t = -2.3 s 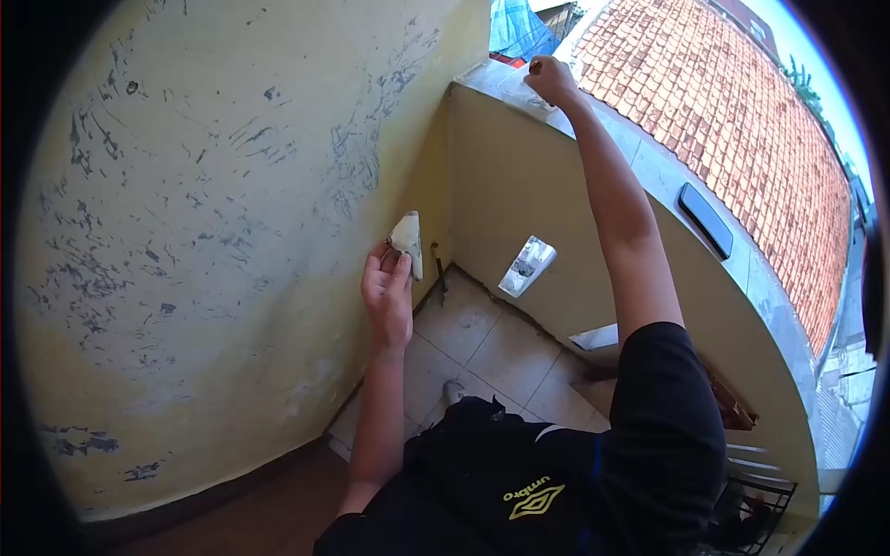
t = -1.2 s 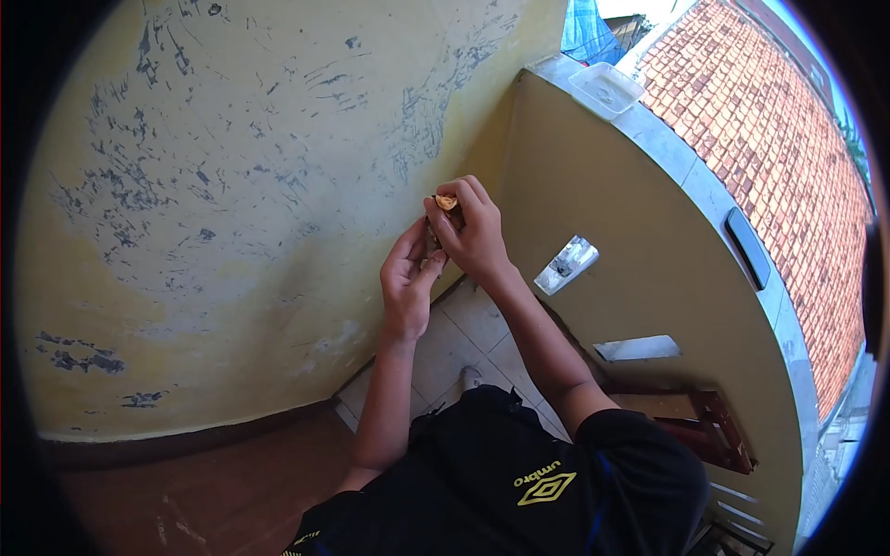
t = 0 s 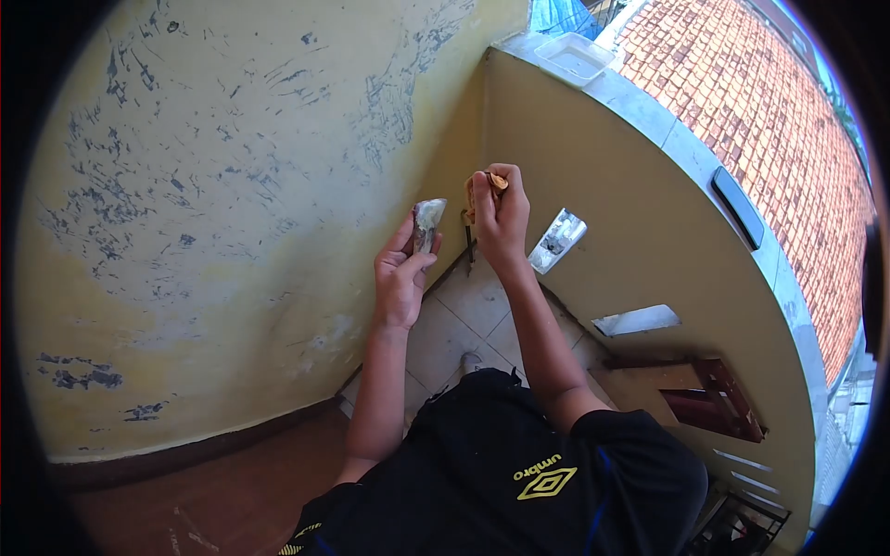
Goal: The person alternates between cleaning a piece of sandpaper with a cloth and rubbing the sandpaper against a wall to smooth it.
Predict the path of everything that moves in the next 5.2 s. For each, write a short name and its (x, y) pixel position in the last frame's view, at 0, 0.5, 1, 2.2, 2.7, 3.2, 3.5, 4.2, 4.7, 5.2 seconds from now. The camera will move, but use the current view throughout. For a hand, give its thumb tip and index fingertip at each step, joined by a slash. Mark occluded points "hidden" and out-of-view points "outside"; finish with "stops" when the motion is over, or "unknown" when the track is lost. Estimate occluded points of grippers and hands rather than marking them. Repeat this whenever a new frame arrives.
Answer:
folded worn sandpaper: (427, 222) (464, 237) (465, 228) (461, 224) (471, 207) (470, 217) (467, 225) (453, 225) (453, 239) (454, 249)
crumpled orange cloth: (491, 185) (511, 201) (513, 205) (495, 208) (507, 192) (508, 184) (504, 189) (505, 216) (508, 207) (484, 224)
left hand: (429, 253)/(419, 206) (454, 244)/(458, 214) (457, 237)/(460, 210) (458, 234)/(461, 205) (466, 217)/(471, 189) (459, 226)/(466, 202) (456, 231)/(464, 209) (442, 231)/(446, 207) (443, 247)/(452, 220) (460, 256)/(454, 212)
right hand: (469, 179)/(481, 182) (489, 182)/(499, 194) (486, 187)/(497, 196) (476, 192)/(487, 202) (489, 176)/(497, 188) (492, 167)/(498, 181) (489, 173)/(494, 188) (483, 204)/(489, 219) (484, 197)/(494, 209) (461, 212)/(476, 216)

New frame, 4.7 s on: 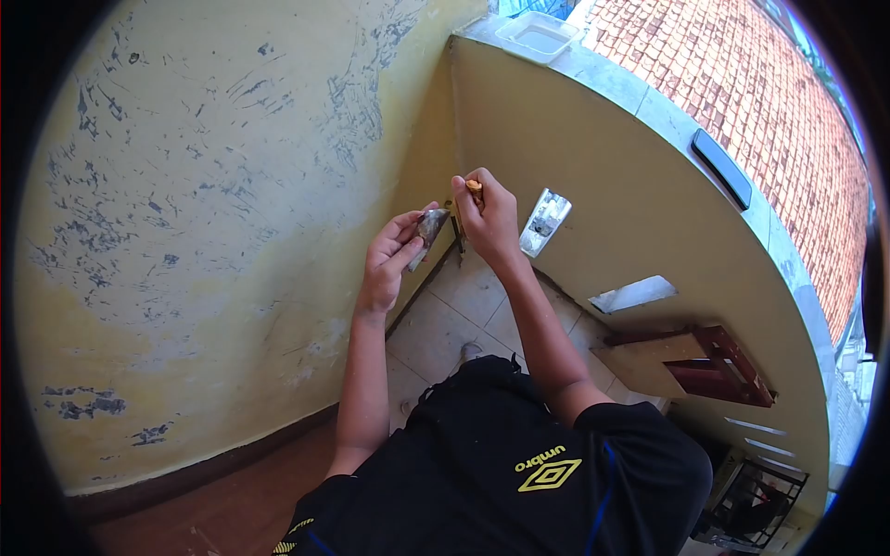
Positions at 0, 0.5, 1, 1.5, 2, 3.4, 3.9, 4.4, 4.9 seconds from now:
folded worn sandpaper: (428, 228) (431, 238) (431, 226) (435, 213) (433, 208) (321, 285) (285, 388) (231, 456) (182, 483)
crumpled orange cloth: (474, 188) (449, 206) (458, 204) (445, 221) (497, 216) (576, 59) (578, 83) stops
left hand: (419, 238)/(426, 209) (437, 244)/(427, 202) (433, 257)/(432, 200) (413, 221)/(434, 210) (407, 210)/(424, 200) (296, 301)/(309, 275) (264, 400)/(271, 385) (226, 459)/(229, 448) (178, 485)/(177, 471)
right hand: (455, 182)/(467, 193) (432, 200)/(448, 202) (439, 198)/(454, 196) (435, 217)/(446, 215) (479, 207)/(488, 212) (541, 84)/(552, 57) (292, 375)/(287, 379) (222, 454)/(219, 455) (181, 491)/(174, 481)

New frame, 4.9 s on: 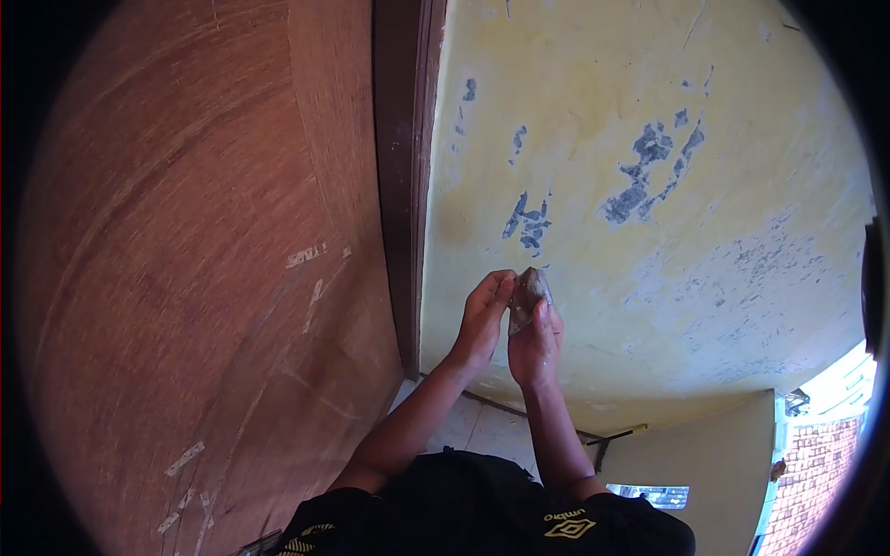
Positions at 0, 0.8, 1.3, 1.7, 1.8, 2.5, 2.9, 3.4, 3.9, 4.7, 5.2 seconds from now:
folded worn sandpaper: (528, 295) (474, 86) (461, 113) (471, 88) (471, 88) (477, 79) (468, 98) (473, 86) (474, 81) (466, 107) (475, 79)
left hand: (507, 278)/(522, 278) (450, 170)/(420, 145) (472, 178)/(417, 133) (467, 171)/(421, 130) (467, 173)/(421, 131) (468, 176)/(422, 131) (471, 174)/(423, 129) (472, 176)/(420, 128) (473, 175)/(417, 125) unknown
right hand: (543, 304)/(527, 279) (482, 114)/(465, 99) (474, 132)/(457, 124) (483, 109)/(469, 97) (483, 109)/(469, 97) (486, 101)/(474, 89) (476, 123)/(463, 110) (476, 106)/(471, 95) (481, 103)/(470, 91) (471, 129)/(462, 117) (484, 98)/(473, 87)

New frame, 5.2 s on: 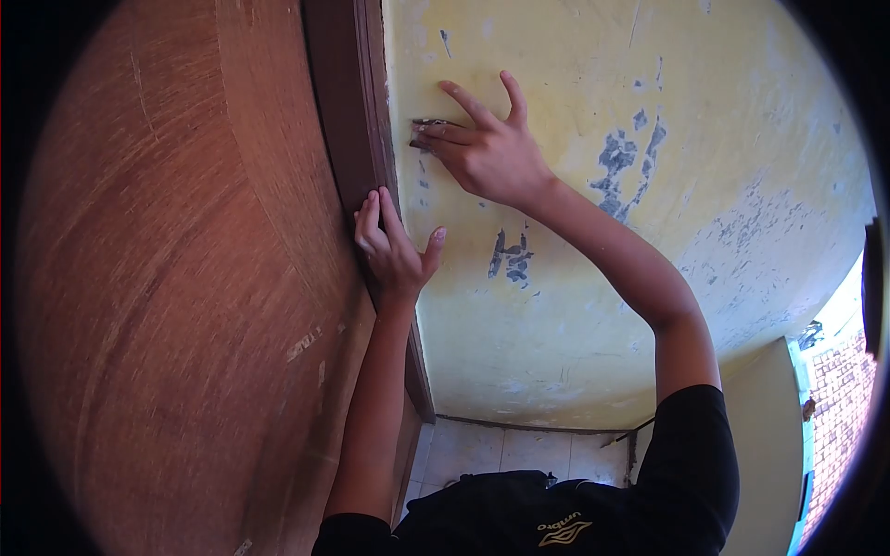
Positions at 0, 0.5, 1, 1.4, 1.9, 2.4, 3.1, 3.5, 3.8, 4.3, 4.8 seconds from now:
folded worn sandpaper: (428, 131) (422, 143) (425, 123) (422, 140) (421, 142) (421, 187) (420, 207) (424, 151) (432, 120) (414, 145) (413, 136)
right hand: (441, 149)/(428, 139) (442, 167)/(426, 160) (445, 148)/(428, 140) (437, 166)/(424, 161) (442, 152)/(427, 145) (438, 192)/(421, 189) (439, 214)/(422, 207) (441, 176)/(428, 168) (450, 138)/(437, 129) (440, 163)/(424, 160) (440, 159)/(432, 149)

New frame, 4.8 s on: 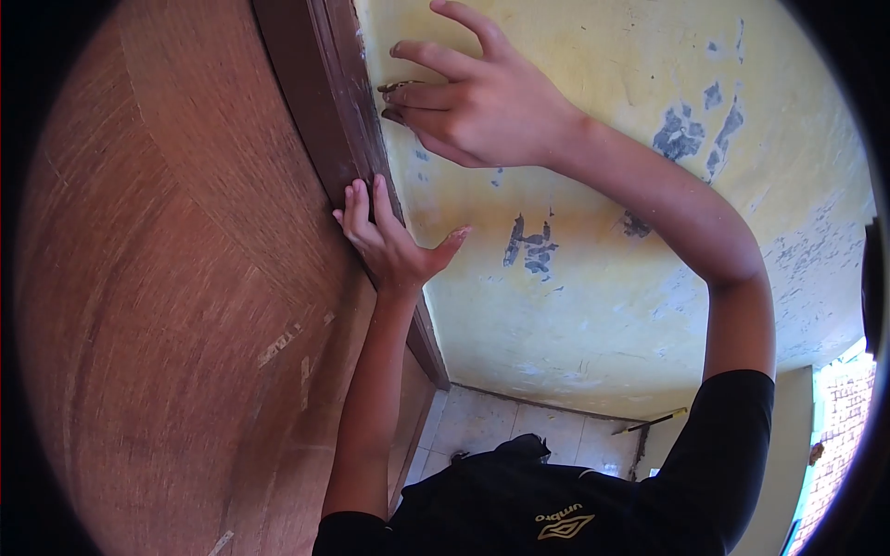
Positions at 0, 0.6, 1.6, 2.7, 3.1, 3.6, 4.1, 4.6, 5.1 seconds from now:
folded worn sandpaper: (395, 97) (405, 123) (410, 168) (409, 153) (413, 167) (410, 166) (402, 77) (402, 143) (403, 134)
right hand: (432, 127)/(423, 114) (436, 146)/(431, 144) (450, 184)/(452, 184) (452, 171)/(459, 168) (454, 178)/(452, 176) (449, 173)/(449, 173) (437, 109)/(418, 101) (434, 154)/(420, 147) (440, 150)/(427, 146)

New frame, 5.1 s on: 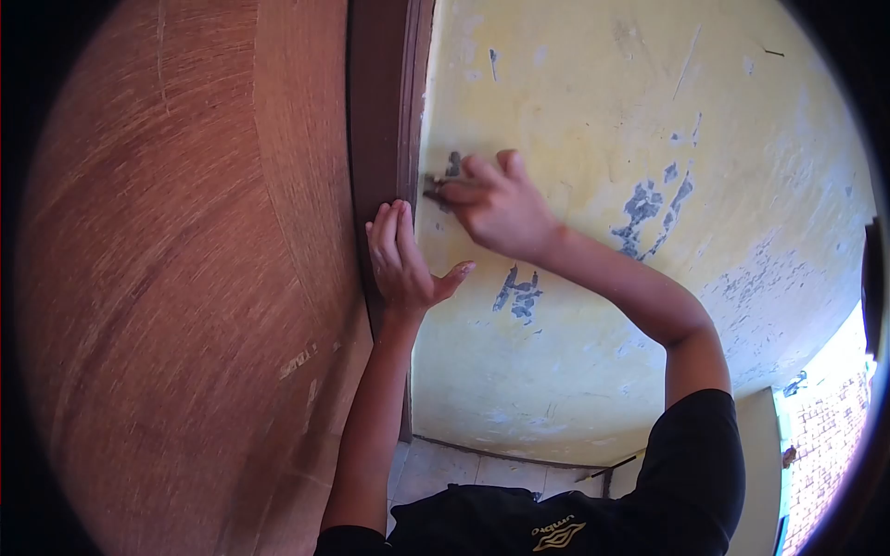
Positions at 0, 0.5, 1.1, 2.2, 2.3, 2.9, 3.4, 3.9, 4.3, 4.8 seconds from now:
folded worn sandpaper: (435, 188) (442, 162) (436, 202) (457, 438) (486, 431) (668, 490) (737, 481) (748, 459) stops
crumpled orange cloth: (788, 456) (788, 456) (788, 456) (788, 456) (788, 456) (788, 456) (788, 456) (790, 453) (784, 452) (764, 465)
left hand: (475, 263)/(400, 204) (476, 274)/(401, 205) (478, 281)/(401, 205) (473, 274)/(419, 216) (466, 317)/(444, 287) (666, 485)/(666, 482) (734, 487)/(737, 480) (748, 462)/(749, 456) (755, 454)/(756, 449) (752, 456)/(754, 448)
right hand: (464, 205)/(453, 200) (471, 188)/(460, 179) (467, 229)/(465, 223) (464, 435)/(458, 437) (489, 434)/(479, 434) (677, 493)/(673, 481) (741, 487)/(739, 475) (785, 454)/(797, 450) (785, 451)/(786, 449) (767, 458)/(770, 459)

